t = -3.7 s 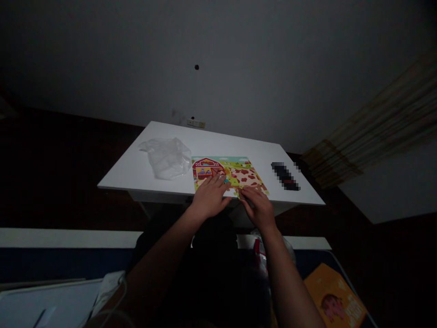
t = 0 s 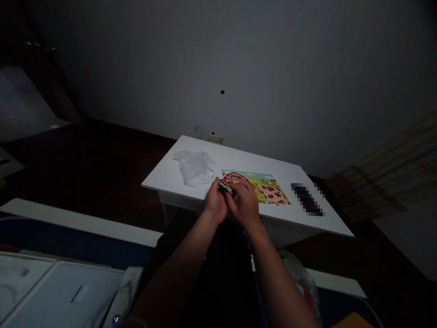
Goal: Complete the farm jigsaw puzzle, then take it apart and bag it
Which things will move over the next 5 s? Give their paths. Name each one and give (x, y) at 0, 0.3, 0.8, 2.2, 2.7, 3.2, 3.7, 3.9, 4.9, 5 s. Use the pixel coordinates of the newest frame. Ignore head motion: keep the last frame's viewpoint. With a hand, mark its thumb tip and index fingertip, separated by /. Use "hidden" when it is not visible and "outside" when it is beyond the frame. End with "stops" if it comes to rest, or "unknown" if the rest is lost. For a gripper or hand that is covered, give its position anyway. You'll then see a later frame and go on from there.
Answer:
clear plastic bag: (195, 168) (196, 166) (183, 157) (199, 161) (201, 166) stops
stack of puzzle pieces: (226, 187) (218, 185) (200, 158) hidden (197, 163) stops
left hand: (219, 179)/(227, 181) (193, 179)/(191, 166) (190, 173)/(195, 170) (192, 172)/(198, 169) (198, 178)/(201, 176) (233, 210)/(243, 198) (248, 210)/(251, 196) (252, 211)/(252, 199) (242, 204)/(245, 197) (243, 209)/(246, 199)
right hand: (230, 194)/(227, 186) (221, 189)/(222, 181) (198, 161)/(198, 160) (193, 167)/(194, 166) (230, 205)/(230, 191) (251, 215)/(244, 205) (258, 215)/(253, 206) (266, 210)/(261, 202) (266, 204)/(261, 196) (265, 203)/(260, 195)

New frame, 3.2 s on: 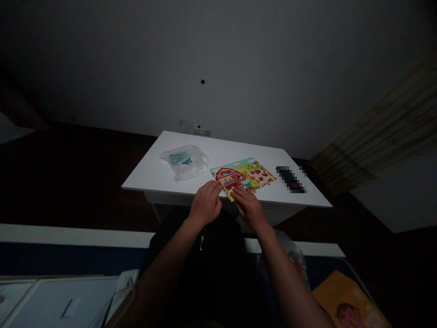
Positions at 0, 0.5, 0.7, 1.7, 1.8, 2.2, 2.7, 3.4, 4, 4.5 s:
farm jigsaw puzzle: (242, 177) (239, 172) stops
stack of puzzle pieces: hidden hidden (247, 190) (246, 184) (246, 183) (243, 187) (245, 195) (236, 193) (237, 185) (247, 182)
left hand: (219, 200)/(227, 187) (234, 198)/(236, 184) (238, 198)/(237, 186) (227, 192)/(231, 185) (229, 197)/(231, 187) (228, 198)/(232, 192) (227, 199)/(233, 192) (222, 196)/(233, 189) (227, 185)/(230, 181) (226, 187)/(231, 184)
right hand: (238, 202)/(230, 194) (244, 201)/(239, 193) (251, 195)/(247, 188) (251, 190)/(246, 183) (250, 189)/(245, 182) (243, 192)/(241, 185) (249, 200)/(243, 193) (241, 198)/(233, 191) (239, 191)/(236, 182) (252, 186)/(249, 180)

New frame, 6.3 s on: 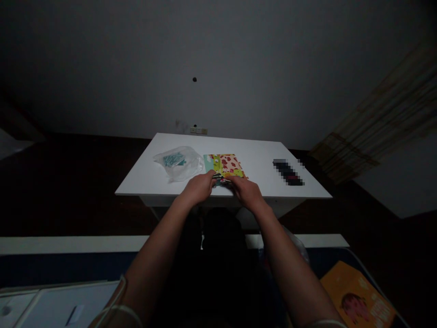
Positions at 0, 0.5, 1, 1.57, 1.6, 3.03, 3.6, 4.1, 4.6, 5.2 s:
stack of puzzle pieces: (224, 179) (236, 184) (239, 182) (244, 188) (244, 188) (215, 176) (205, 178) (192, 176) (174, 158) hidden
left hand: (216, 181)/(215, 178) (219, 182)/(223, 176) (222, 188)/(230, 181) (222, 188)/(230, 182) (222, 189)/(230, 182) (206, 181)/(211, 168) (202, 185)/(207, 170) (175, 175)/(178, 166) (163, 174)/(167, 164) (171, 179)/(172, 169)
right hand: (233, 186)/(226, 178) (243, 191)/(235, 182) (244, 187)/(240, 180) (249, 195)/(244, 183) (249, 197)/(243, 184) (216, 174)/(215, 173) (206, 176)/(205, 174) (194, 174)/(192, 174) (173, 159)/(172, 160) (216, 190)/(209, 183)

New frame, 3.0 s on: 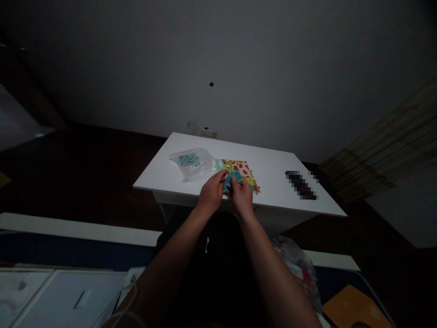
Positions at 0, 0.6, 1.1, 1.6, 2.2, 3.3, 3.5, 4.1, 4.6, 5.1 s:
farm jigsaw puzzle: (237, 171) (237, 171) (237, 171) (237, 171) (235, 174) (242, 178) stops
stack of puzzle pieces: (232, 180) (222, 181) (209, 177) (192, 158) hidden hidden hidden hidden hidden hidden
stack of puzzle pieces: hidden hidden hidden hidden hidden hidden hidden (250, 195) (253, 197) (256, 189)
left hand: (222, 183)/(229, 171) (218, 187)/(225, 173) (193, 174)/(197, 166) (181, 172)/(186, 163) (189, 178)/(191, 168) (233, 198)/(239, 192) (234, 192)/(237, 186) (236, 189)/(236, 187) stops
right hand: (234, 178)/(231, 177) (224, 179)/(222, 177) (211, 176)/(208, 176) (191, 159)/(190, 159) (231, 194)/(225, 186) (244, 202)/(240, 195) (249, 196)/(245, 191) (252, 203)/(249, 194) (256, 205)/(251, 196) (262, 190)/(257, 185)

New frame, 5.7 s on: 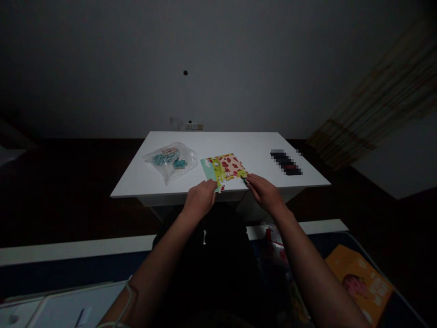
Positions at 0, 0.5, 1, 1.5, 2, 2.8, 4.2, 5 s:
farm jigsaw puzzle: (223, 168) (225, 168) (224, 168) (222, 170) (223, 170) (226, 170) (224, 170) (231, 174)
stack of puzzle pieces: (246, 181) (246, 185) (250, 178) (234, 169) (231, 170) (231, 169) (233, 170) (212, 171)
left hand: (215, 191)/(218, 187) (218, 186)/(217, 184) (219, 185)/(224, 176) (215, 191)/(225, 182) (218, 174)/(218, 170) (214, 173)/(212, 165) (226, 177)/(223, 174) (210, 179)/(215, 164)
right hand: (252, 187)/(246, 179) (251, 191)/(245, 183) (256, 176)/(252, 172) (239, 172)/(234, 165) (234, 174)/(230, 168) (235, 173)/(231, 168) (243, 169)/(238, 167) (220, 166)/(216, 162)

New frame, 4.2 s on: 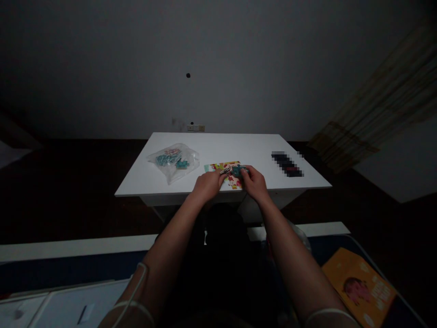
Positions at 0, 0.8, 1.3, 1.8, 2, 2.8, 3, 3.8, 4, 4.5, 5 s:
clear plastic bag: (174, 161) (174, 161) (174, 161) (165, 159) (166, 159) (169, 161) stops
stack of puzzle pieces: (234, 170) (214, 171) (197, 174) (162, 157) (155, 157) hidden hidden hidden hidden hidden hidden
stack of puzzle pieces: hidden hidden hidden hidden hidden hidden (239, 181) (246, 180) (250, 173) (238, 187) (229, 185)
left hand: (227, 177)/(224, 175) (212, 179)/(216, 164) (191, 179)/(191, 165) (164, 171)/(165, 167) (163, 170)/(164, 166) (229, 192)/(232, 175) (230, 192)/(232, 175) (231, 192)/(233, 177) (231, 192)/(233, 177) (227, 191)/(232, 184) (221, 192)/(225, 181)
right hand: (244, 170)/(239, 168) (221, 166)/(217, 163) (204, 174)/(204, 166) (169, 158)/(171, 158) (175, 165)/(174, 166) (240, 193)/(236, 185) (243, 186)/(239, 181) (253, 184)/(248, 178) (256, 175)/(252, 172) (244, 195)/(236, 183) (234, 190)/(227, 179)

